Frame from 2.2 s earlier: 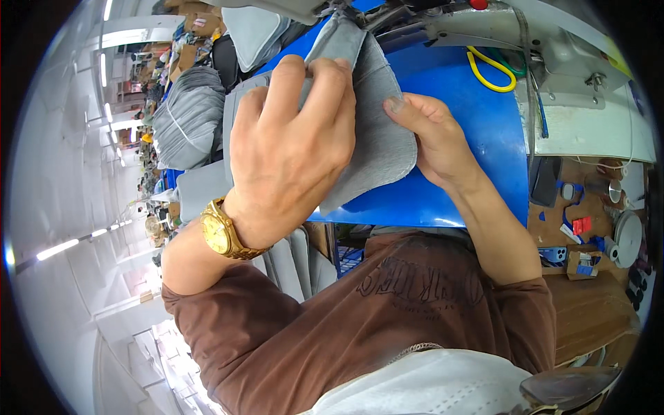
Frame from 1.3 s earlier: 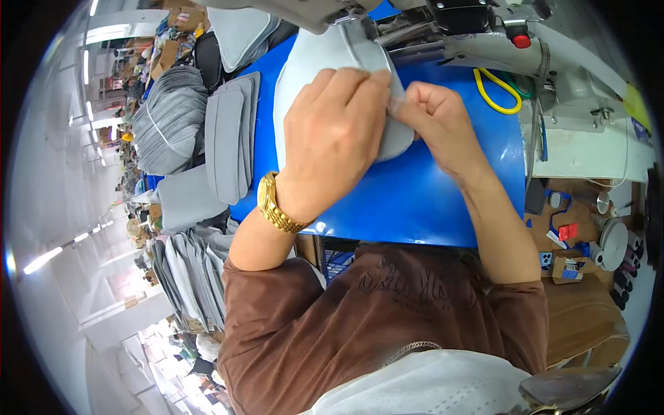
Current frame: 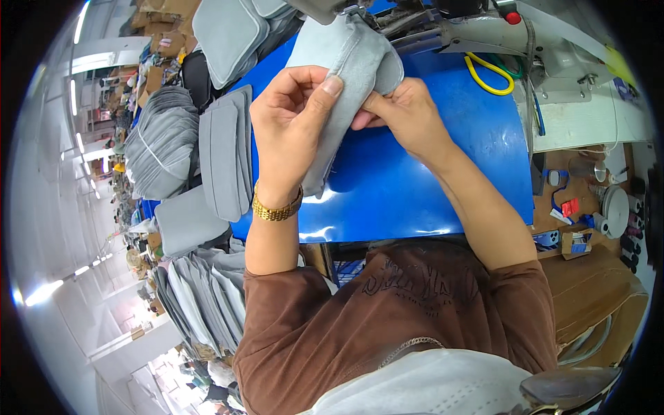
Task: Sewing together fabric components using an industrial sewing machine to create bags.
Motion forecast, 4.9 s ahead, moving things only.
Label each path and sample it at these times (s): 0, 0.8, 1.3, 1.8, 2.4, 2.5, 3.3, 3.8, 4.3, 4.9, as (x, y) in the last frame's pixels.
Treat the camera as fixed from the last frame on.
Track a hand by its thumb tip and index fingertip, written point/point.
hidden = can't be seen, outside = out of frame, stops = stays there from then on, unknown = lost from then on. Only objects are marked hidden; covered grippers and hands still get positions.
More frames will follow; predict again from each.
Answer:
gray padded fabric bag: (348, 75) (366, 51) (332, 52) (294, 99) (365, 155) (381, 158) (391, 156) (377, 135) (397, 142) (369, 87)
left hand: (341, 83)/(334, 77) (349, 97)/(359, 60) (375, 103)/(387, 73) (381, 52)/(379, 42) (354, 41)/(342, 21) (346, 43)/(338, 25) (444, 276)/(436, 229) (422, 217)/(402, 185) (409, 237)/(432, 203) (402, 145)/(413, 112)
right hand: (357, 92)/(350, 105) (364, 92)/(357, 119) (366, 93)/(357, 120) (370, 65)/(361, 91) (376, 64)/(385, 84) (384, 72)/(398, 89) (434, 219)/(455, 219) (407, 221)/(435, 220) (437, 218)/(453, 226) (410, 137)/(440, 150)

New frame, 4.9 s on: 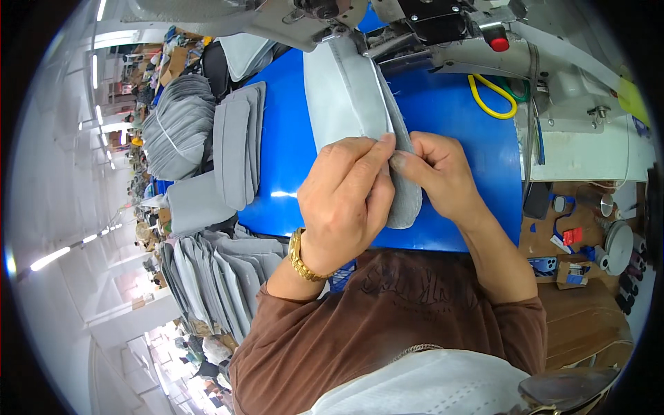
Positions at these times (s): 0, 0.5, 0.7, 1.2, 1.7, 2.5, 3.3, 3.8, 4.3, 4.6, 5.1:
gray padded fabric bag: (353, 109) (347, 88) (344, 86) (338, 77) (331, 58) (339, 94) (343, 91) (344, 86) (355, 84) (334, 78) (322, 66)
left hand: (378, 168)/(387, 139) (352, 127)/(349, 89) (353, 135)/(357, 103) (370, 127)/(376, 100) (369, 99)/(374, 76) (311, 121)/(308, 123) (336, 128)/(310, 108) (350, 118)/(321, 103) (326, 118)/(341, 83) (351, 137)/(364, 102) (362, 106)/(375, 78)
right hand: (391, 158)/(421, 173) (378, 116)/(405, 134) (382, 151)/(414, 162) (382, 141)/(398, 158) (380, 121)/(396, 137) (376, 125)/(385, 129) (372, 119)/(375, 118) (362, 121)/(370, 136) (356, 122)/(362, 147) (352, 120)/(355, 142) (358, 98)/(361, 126)

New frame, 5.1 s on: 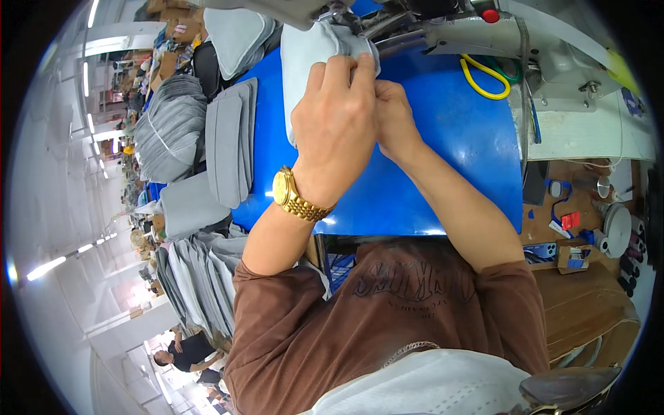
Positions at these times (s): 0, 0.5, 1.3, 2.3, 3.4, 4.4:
gray padded fabric bag: (316, 50) (293, 72) (361, 169) (350, 102) (343, 86) (372, 84)
left hand: (358, 86)/(370, 58) (360, 75)/(368, 49) (361, 63)/(360, 49) (367, 161)/(380, 118) (368, 136)/(379, 107) (358, 56)/(361, 48)
right hand: (353, 82)/(356, 110) (358, 69)/(352, 95) (366, 65)/(374, 84) (380, 125)/(388, 149) (385, 107)/(391, 130) (376, 86)/(398, 103)

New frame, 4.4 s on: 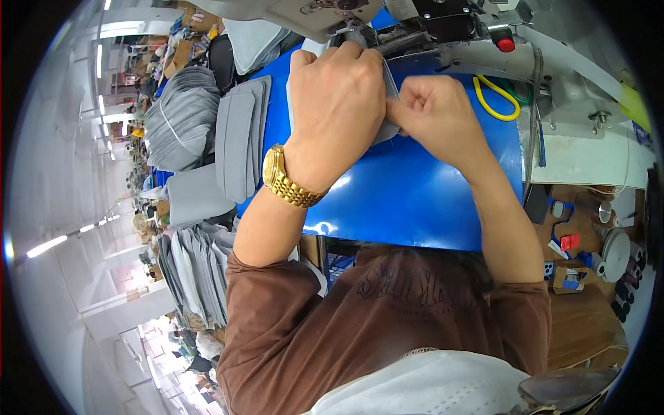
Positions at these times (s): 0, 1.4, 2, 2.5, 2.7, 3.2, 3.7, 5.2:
gray padded fabric bag: (384, 99) (297, 100) (312, 69) (300, 131) (356, 209) (371, 172) (373, 170) (387, 153)
left hand: (372, 71)/(376, 63) (372, 87)/(381, 59) (362, 91)/(375, 76) (380, 67)/(375, 55) (382, 73)/(370, 64) (359, 67)/(344, 67) (359, 61)/(353, 72) (356, 39)/(346, 40)
right hand: (388, 101)/(408, 119) (368, 97)/(356, 108) (365, 84)/(351, 110) (373, 76)/(361, 96) (376, 73)/(372, 100) (385, 86)/(390, 99) (388, 93)/(391, 108) (462, 82)/(466, 108)

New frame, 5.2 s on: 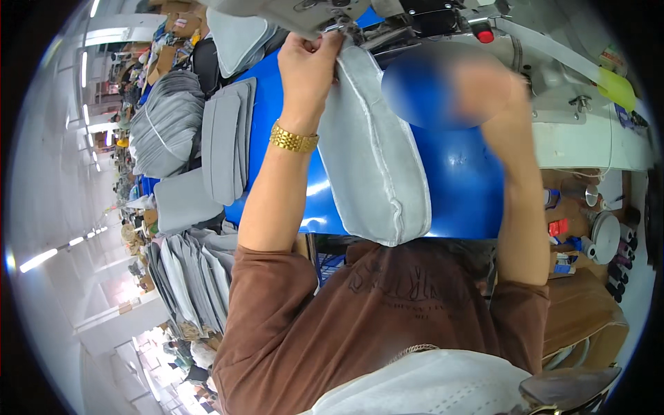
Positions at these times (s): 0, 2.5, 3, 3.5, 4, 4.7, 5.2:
gray padded fabric bag: (373, 145) (307, 67) (271, 110) (245, 209) (262, 179) outside outside
left hand: (342, 37)/(331, 38) (363, 80)/(366, 42) (274, 151)/(276, 126) (211, 246)/(207, 229) (237, 212)/(240, 197) (314, 2)/outside outside

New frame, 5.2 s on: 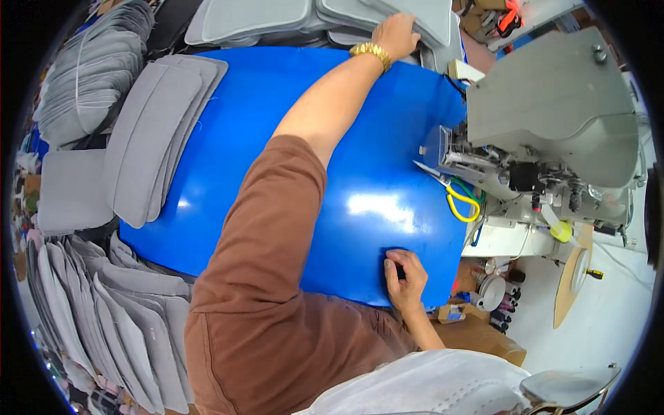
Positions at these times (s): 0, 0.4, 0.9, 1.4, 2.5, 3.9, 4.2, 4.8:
gray fabric panel with pocket: hidden hidden hidden (66, 318) (250, 227) (327, 205) stops
gray fabric gusset loop: hidden hidden hidden hidden hidden (443, 378) (484, 393) (543, 403)
left hand: (415, 38)/(412, 22) (372, 123)/(370, 101) (234, 273)/(222, 256) (78, 331)/(71, 321) (239, 196)/(238, 190) (369, 262)/(389, 240) (376, 267)/(394, 250) (504, 376)/(551, 377)
right hand: (389, 260)/(391, 255) (388, 259)/(390, 253) (392, 248)/(393, 235) (393, 242)/(393, 230) (389, 252)/(388, 241) (455, 367)/(453, 372) (521, 400)/(522, 407) unknown

